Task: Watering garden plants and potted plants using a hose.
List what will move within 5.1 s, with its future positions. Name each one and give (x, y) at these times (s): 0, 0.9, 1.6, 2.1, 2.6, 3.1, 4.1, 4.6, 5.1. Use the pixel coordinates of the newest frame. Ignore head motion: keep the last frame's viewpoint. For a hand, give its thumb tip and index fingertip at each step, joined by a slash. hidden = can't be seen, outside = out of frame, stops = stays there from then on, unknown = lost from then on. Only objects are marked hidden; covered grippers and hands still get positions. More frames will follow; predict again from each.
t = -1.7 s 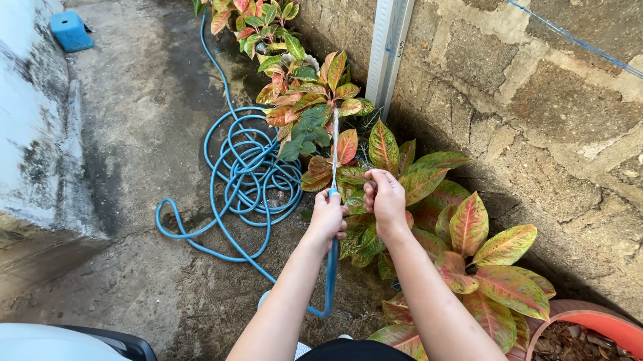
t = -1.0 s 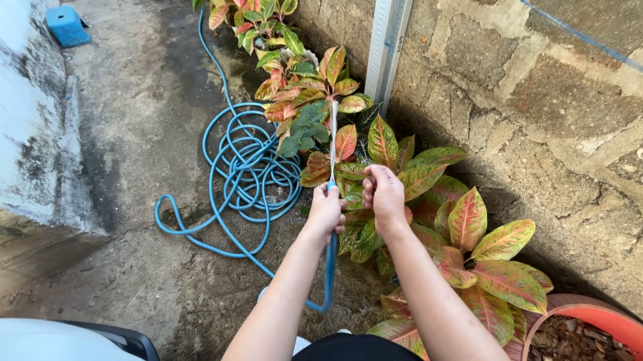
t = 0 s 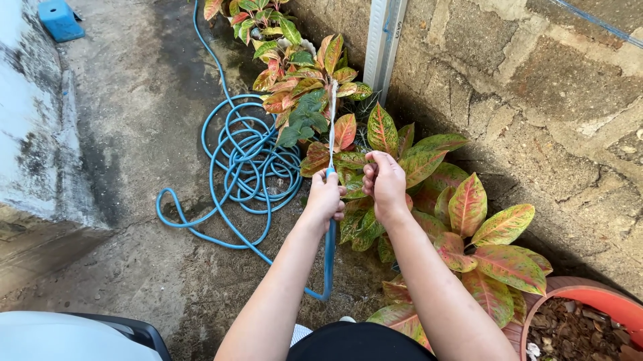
blue garden hose: (242, 160) (241, 158) (243, 159) (242, 162) (242, 159) (232, 168) (208, 205) (206, 218) (194, 217)
left hand: (333, 173)/(334, 173) (336, 177)/(337, 177) (331, 183)/(332, 184) (333, 185)/(334, 186) (332, 205)/(334, 204) (328, 239)/(331, 236) (334, 294)/(339, 290) (329, 302)/(333, 296) (313, 291)/(319, 287)
right hand: (376, 152)/(369, 158) (377, 150)/(371, 155) (373, 150)/(367, 155) (376, 150)/(370, 156) (375, 169)/(369, 173) (378, 201)/(371, 206) (392, 279)/(384, 283) (399, 304)/(390, 305) (389, 304)/(378, 305)

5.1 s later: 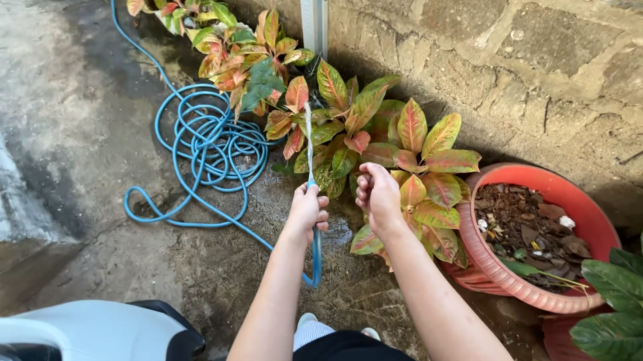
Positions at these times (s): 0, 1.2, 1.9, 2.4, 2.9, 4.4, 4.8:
blue garden hose: (206, 146) (193, 141) (190, 141) (193, 141) (196, 138) (225, 136) (229, 136)
left hand: (314, 184)/(317, 185) (297, 183)/(300, 184) (293, 180)/(297, 182) (293, 178)/(296, 178) (291, 174)/(295, 175) (323, 160)/(322, 160) (319, 160)/(319, 160)
right hand: (371, 165)/(364, 170) (346, 168)/(340, 171) (343, 166)/(338, 170) (342, 162)/(336, 165) (338, 159)/(332, 162) (380, 119)/(356, 118) (396, 121)/(357, 120)

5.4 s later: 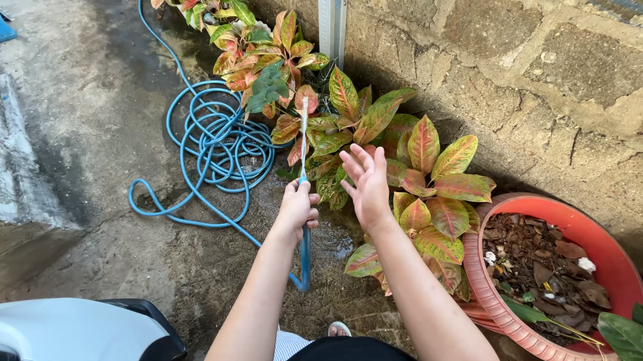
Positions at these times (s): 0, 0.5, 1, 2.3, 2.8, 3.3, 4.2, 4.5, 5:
left hand: (306, 182)/(308, 180) (310, 180)/(313, 181) (314, 179)/(315, 178) (317, 180)/(318, 179) (318, 181)/(319, 181) (321, 183)/(322, 182) (316, 183)/(317, 183) (315, 183)/(316, 184) (319, 186)/(321, 186)
right hand: (382, 150)/(353, 145) (381, 153)/(356, 148) (379, 151)/(360, 145) (371, 148)/(357, 144) (370, 149)/(356, 143) stops

